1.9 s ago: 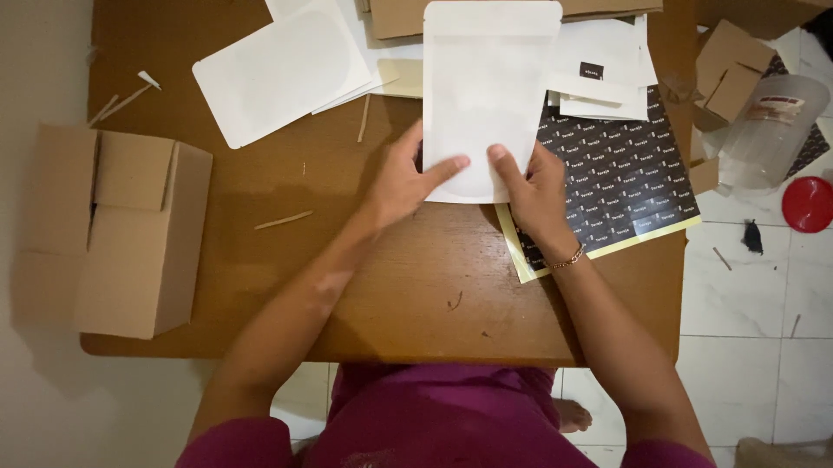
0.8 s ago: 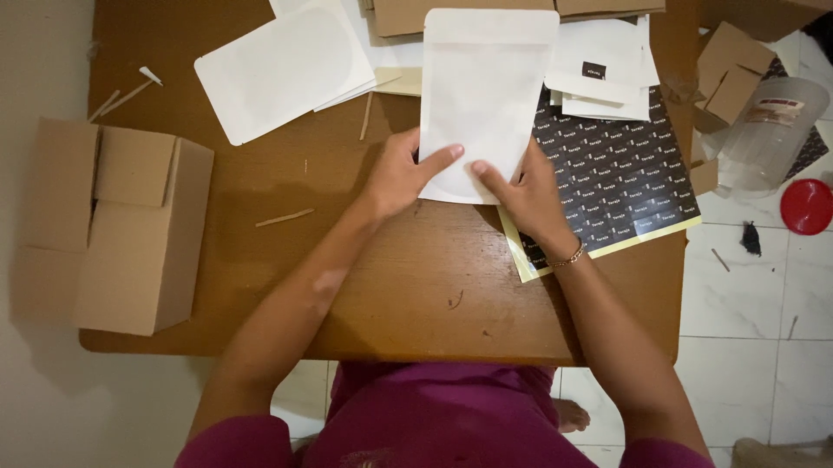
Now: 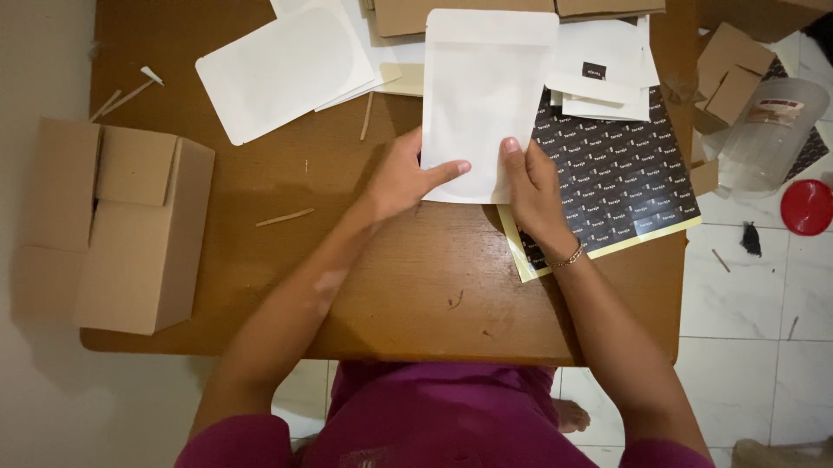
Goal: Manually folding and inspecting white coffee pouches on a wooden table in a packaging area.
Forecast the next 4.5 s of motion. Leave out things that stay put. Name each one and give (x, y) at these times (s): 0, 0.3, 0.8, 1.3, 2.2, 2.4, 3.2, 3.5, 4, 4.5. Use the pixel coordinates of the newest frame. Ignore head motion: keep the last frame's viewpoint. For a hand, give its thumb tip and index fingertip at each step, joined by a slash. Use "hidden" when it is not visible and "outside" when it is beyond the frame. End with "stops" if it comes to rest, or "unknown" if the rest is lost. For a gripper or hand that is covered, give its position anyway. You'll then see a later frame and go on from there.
left hand: (466, 165)/(453, 146) (439, 139)/(440, 159) (461, 161)/(451, 150) (452, 139)/(455, 152) (467, 172)/(450, 148) (460, 154)/(453, 148) (464, 154)/(454, 146) (436, 136)/(442, 153) (467, 171)/(450, 146) (465, 173)/(454, 144)
right hand: (516, 144)/(500, 160) (471, 160)/(496, 157) (509, 147)/(499, 163) (478, 154)/(492, 158) (503, 150)/(500, 163) (492, 149)/(498, 159) (490, 147)/(495, 159) (477, 156)/(498, 159) (491, 158)/(500, 157) (476, 182)/(498, 162)

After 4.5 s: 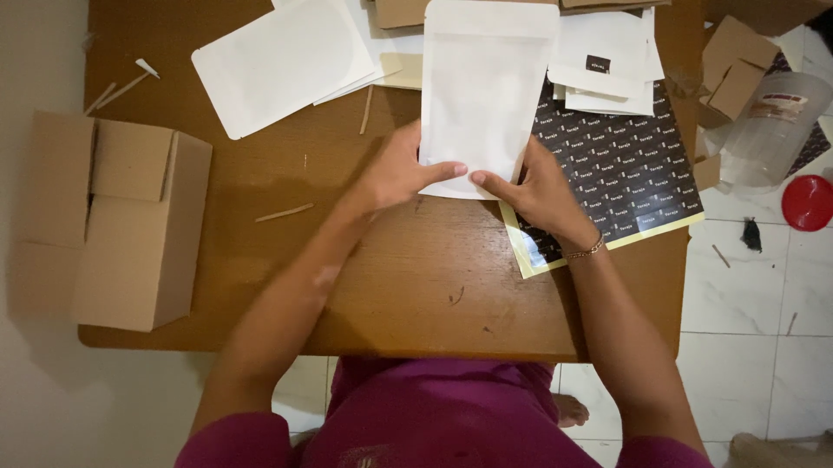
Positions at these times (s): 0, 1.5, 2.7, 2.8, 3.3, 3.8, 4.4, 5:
white coffee pouch with window and black label: (482, 100) (480, 105) (490, 127) (483, 127) (470, 192) (457, 205) (466, 210) (442, 218)
left hand: (468, 168)/(457, 139) (455, 126)/(453, 148) (476, 158)/(453, 87) (470, 152)/(433, 75) (473, 145)/(472, 148) (469, 143)/(448, 161) (460, 149)/(454, 155) (470, 162)/(457, 165)
right hand: (479, 178)/(500, 157) (475, 151)/(486, 159) (486, 173)/(471, 145) (496, 172)/(469, 155) (514, 133)/(508, 137) (484, 152)/(494, 161) (492, 150)/(498, 157) (469, 167)/(474, 171)

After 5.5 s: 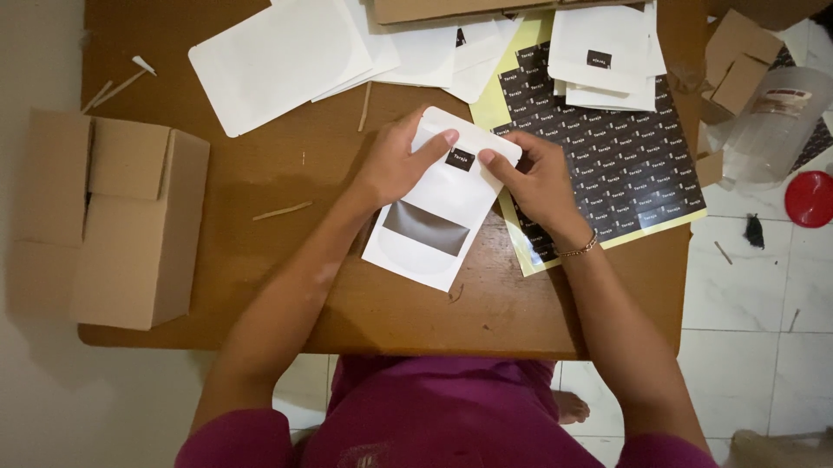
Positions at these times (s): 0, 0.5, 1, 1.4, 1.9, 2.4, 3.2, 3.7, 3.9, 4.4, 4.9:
white coffee pouch with window and black label: (441, 199) (439, 214) (441, 216) (437, 214) (442, 218) (430, 209) (428, 209) (431, 201) (433, 200) (429, 199) (432, 211)
left hand: (455, 133)/(443, 141) (463, 155)/(449, 162) (461, 157)/(446, 162) (447, 148)/(437, 156) (465, 159)/(456, 165) (443, 146)/(438, 154) (445, 153)/(440, 157) (442, 139)/(448, 140) (442, 137)/(444, 143) (443, 137)/(435, 147) (450, 156)/(446, 164)
right hand: (479, 152)/(486, 156) (471, 163)/(478, 165) (476, 171)/(478, 169) (476, 172)/(481, 174) (476, 172)/(478, 172) (478, 171)/(482, 173) (478, 177)/(481, 174) (477, 165)/(482, 166) (477, 161)/(485, 164) (478, 158)/(486, 164) (472, 171)/(478, 174)

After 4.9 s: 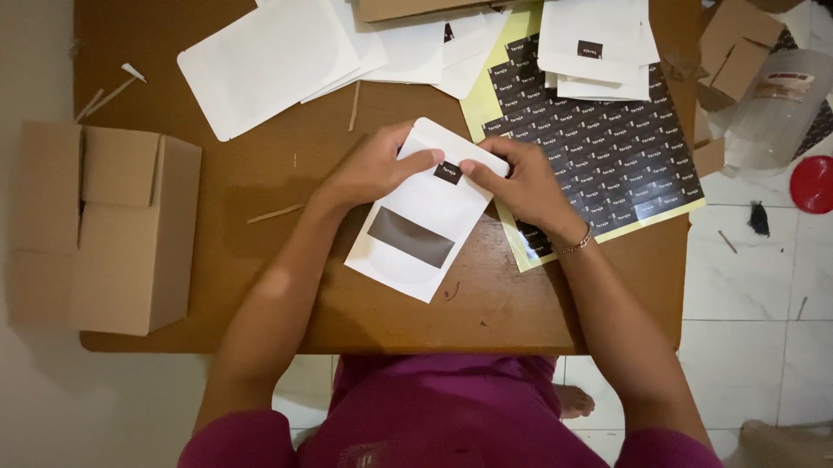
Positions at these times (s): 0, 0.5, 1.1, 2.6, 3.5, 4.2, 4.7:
white coffee pouch with window and black label: (424, 209) (413, 198) (412, 200) (428, 217) (432, 209) (442, 207) (454, 214)
left hand: (440, 153)/(436, 161) (426, 135)/(422, 144) (428, 140)/(421, 147) (451, 163)/(442, 168) (421, 153)/(417, 159) (421, 147)/(414, 150) (426, 161)/(422, 162)
right hand: (463, 168)/(470, 171) (469, 162)/(474, 163) (467, 165)/(474, 169) (466, 172)/(466, 171) (475, 154)/(480, 159) (472, 145)/(477, 154) (470, 148)/(475, 155)

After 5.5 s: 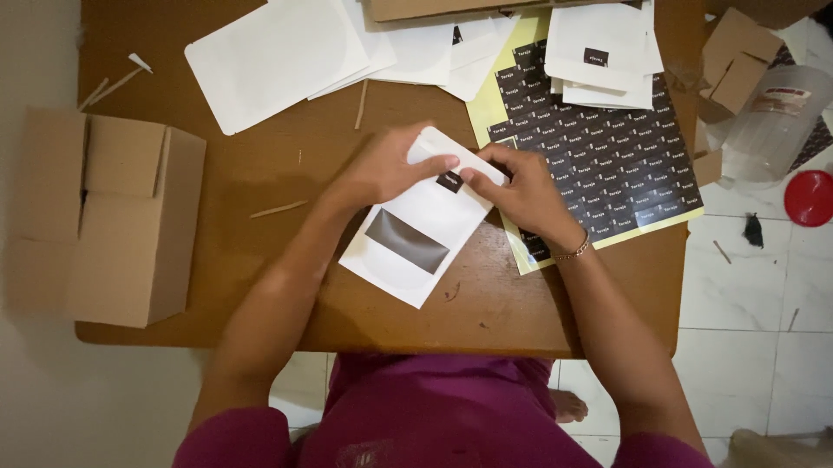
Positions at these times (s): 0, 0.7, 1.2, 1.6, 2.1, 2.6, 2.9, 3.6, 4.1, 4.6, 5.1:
white coffee pouch with window and black label: (422, 216) (424, 216) (406, 193) (404, 190) (400, 146) outside (146, 163) (92, 134) (69, 193) (428, 133) (433, 141)
left hand: (457, 159)/(430, 162) (462, 161)/(436, 161) (433, 133)/(415, 139) (426, 129)/(410, 133) (367, 106)/(359, 111) outside (71, 128)/(71, 134) outside outside (375, 83)/(377, 94) (390, 61)/(403, 21)
right hand: (466, 178)/(471, 180) (468, 171)/(469, 172) (470, 167)/(471, 168) (468, 167)/(470, 170) (518, 128)/(489, 136) (515, 132)/(479, 142) (504, 135)/(477, 143) (486, 143)/(470, 149) (483, 142)/(467, 149) (463, 169)/(463, 153) (469, 156)/(475, 170)

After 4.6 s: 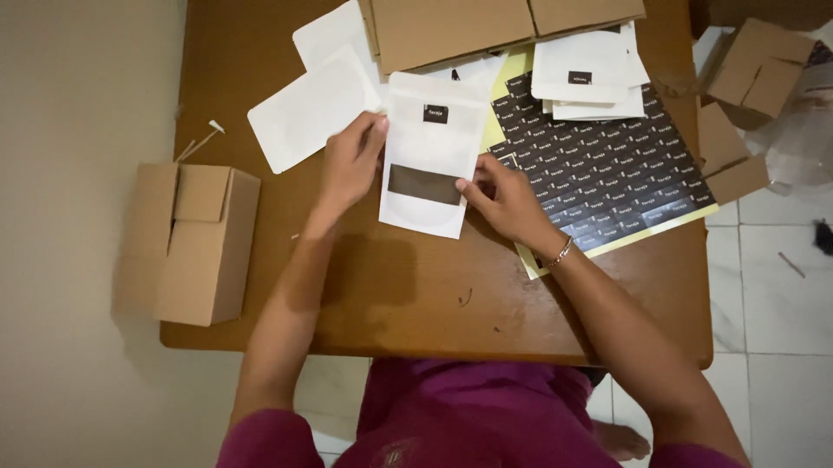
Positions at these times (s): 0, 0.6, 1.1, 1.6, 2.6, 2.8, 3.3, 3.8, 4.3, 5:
white coffee pouch with window and black label: (429, 156) (436, 163) (454, 157) (450, 175) (450, 205) (452, 201) (451, 210) (450, 207) (447, 204) (456, 211)
flattened brown cardboard box: (497, 22) (497, 22) (422, 29) (425, 40) (419, 42) stops
left hand: (382, 121)/(387, 130) (398, 103)/(406, 72) (322, 82)/(315, 62) (355, 84)/(335, 70) (456, 149)/(451, 93) (448, 143)/(446, 91) (456, 159)/(457, 90) (449, 155)/(450, 91) (444, 156)/(449, 95) (450, 157)/(460, 111)
right hand: (462, 184)/(462, 170) (467, 172)/(475, 185) (482, 166)/(502, 122) (486, 175)/(481, 120) (481, 157)/(495, 118) (488, 156)/(503, 118) (475, 162)/(489, 119) (484, 160)/(492, 122) (481, 159)/(495, 120) (476, 164)/(488, 124)

